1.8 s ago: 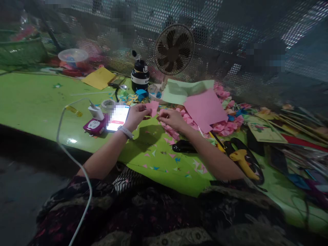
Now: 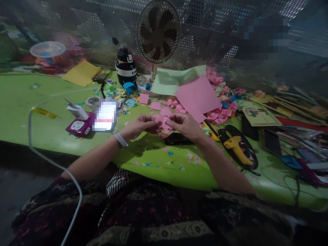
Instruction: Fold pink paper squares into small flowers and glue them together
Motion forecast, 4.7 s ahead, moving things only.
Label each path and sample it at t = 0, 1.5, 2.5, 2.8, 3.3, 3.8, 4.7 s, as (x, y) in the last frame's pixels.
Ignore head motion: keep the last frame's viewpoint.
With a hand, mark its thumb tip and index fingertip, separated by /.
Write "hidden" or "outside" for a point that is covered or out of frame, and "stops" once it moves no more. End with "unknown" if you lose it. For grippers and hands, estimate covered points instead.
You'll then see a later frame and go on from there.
pink paper flower piece: (162, 123) (165, 124) (162, 129) (159, 128) (166, 138) stops
left hand: (162, 123)/(159, 125) (162, 123)/(160, 127) (159, 129)/(156, 129) (156, 127)/(154, 126) (166, 137)/(164, 138) stops
right hand: (164, 122)/(167, 124) (165, 122)/(169, 125) (165, 132)/(166, 127) (168, 125)/(167, 123) (164, 123)/(164, 123) (157, 120)/(159, 122) (156, 123)/(157, 121)

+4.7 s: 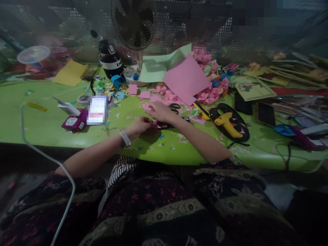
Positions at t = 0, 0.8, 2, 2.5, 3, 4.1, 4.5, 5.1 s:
pink paper flower piece: (155, 124) (155, 125) (154, 126) (154, 126) (154, 126) (152, 112) (149, 96) (150, 99)
left hand: (158, 124)/(155, 125) (158, 125)/(156, 125) (178, 113)/(172, 117) (173, 112)/(170, 117) (160, 108)/(165, 99) (149, 115)/(153, 112) (149, 97)/(150, 92) (150, 97)/(150, 94)

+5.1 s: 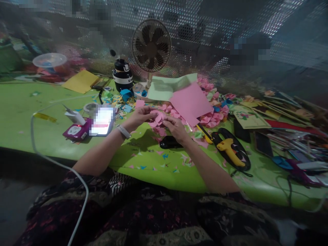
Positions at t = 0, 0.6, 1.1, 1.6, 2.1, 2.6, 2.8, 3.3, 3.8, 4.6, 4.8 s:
left hand: (158, 115)/(158, 112) (159, 116)/(158, 110) (159, 116)/(159, 111) (159, 116)/(159, 111) (159, 116)/(160, 111) (160, 117)/(159, 113) (161, 117)/(160, 112) (161, 117)/(160, 112) (162, 118)/(160, 112) (163, 120)/(163, 112) (164, 124)/(164, 113)
right hand: (161, 121)/(159, 123) (160, 123)/(164, 118) (161, 122)/(163, 120) (162, 122)/(163, 120) (161, 122)/(162, 121) (161, 123)/(162, 121) (162, 123)/(163, 121) (163, 122)/(164, 122) (161, 123)/(163, 116) (162, 123)/(159, 118) (161, 122)/(161, 123)

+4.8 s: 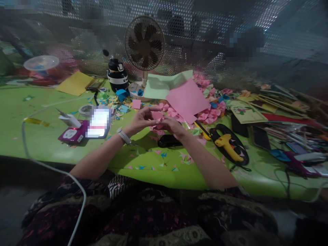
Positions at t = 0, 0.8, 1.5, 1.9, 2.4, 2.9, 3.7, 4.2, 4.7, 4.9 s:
right hand: (157, 121)/(158, 121) (159, 119)/(161, 117) (161, 115)/(163, 115) (161, 115)/(163, 115) (161, 118)/(164, 112) (162, 118)/(160, 115) (161, 118)/(159, 119) (164, 113)/(162, 111) stops

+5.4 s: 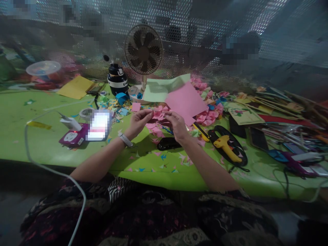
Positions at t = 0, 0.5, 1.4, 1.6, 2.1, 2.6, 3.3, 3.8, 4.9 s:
left hand: (154, 114)/(154, 114) (153, 113)/(153, 112) (157, 116)/(156, 116) (157, 117)/(156, 116) (150, 111)/(154, 108) (153, 115)/(156, 112) (153, 120)/(158, 117) stops
right hand: (164, 116)/(162, 114) (163, 116)/(162, 115) (160, 119)/(159, 116) (161, 119)/(160, 115) (161, 117)/(161, 116) (161, 117)/(159, 116) (160, 120)/(158, 117) (162, 121)/(157, 118) (164, 122)/(158, 119)

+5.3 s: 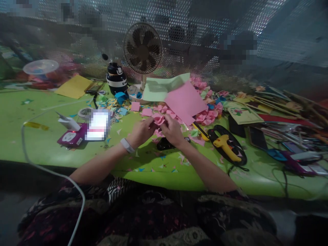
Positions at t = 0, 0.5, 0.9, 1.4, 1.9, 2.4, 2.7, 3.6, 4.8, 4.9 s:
pink paper flower piece: (159, 121) (158, 121) (156, 120) (157, 122) (157, 119) (158, 118) (158, 118) (158, 115) (143, 111) (140, 112)
left hand: (154, 124)/(156, 124) (156, 125)/(154, 127) (151, 122)/(152, 125) (151, 128)/(158, 124) (154, 121)/(159, 112) (156, 122)/(158, 110) (155, 121)/(157, 118) (154, 113)/(153, 115) (138, 114)/(138, 114) (135, 115)/(135, 116)
right hand: (160, 122)/(158, 121) (159, 123)/(157, 123) (159, 125)/(157, 128) (158, 131)/(155, 128) (161, 124)/(157, 120) (163, 123)/(158, 112) (165, 121)/(158, 115) (163, 117)/(162, 118) (162, 120)/(161, 120) (162, 121)/(161, 121)

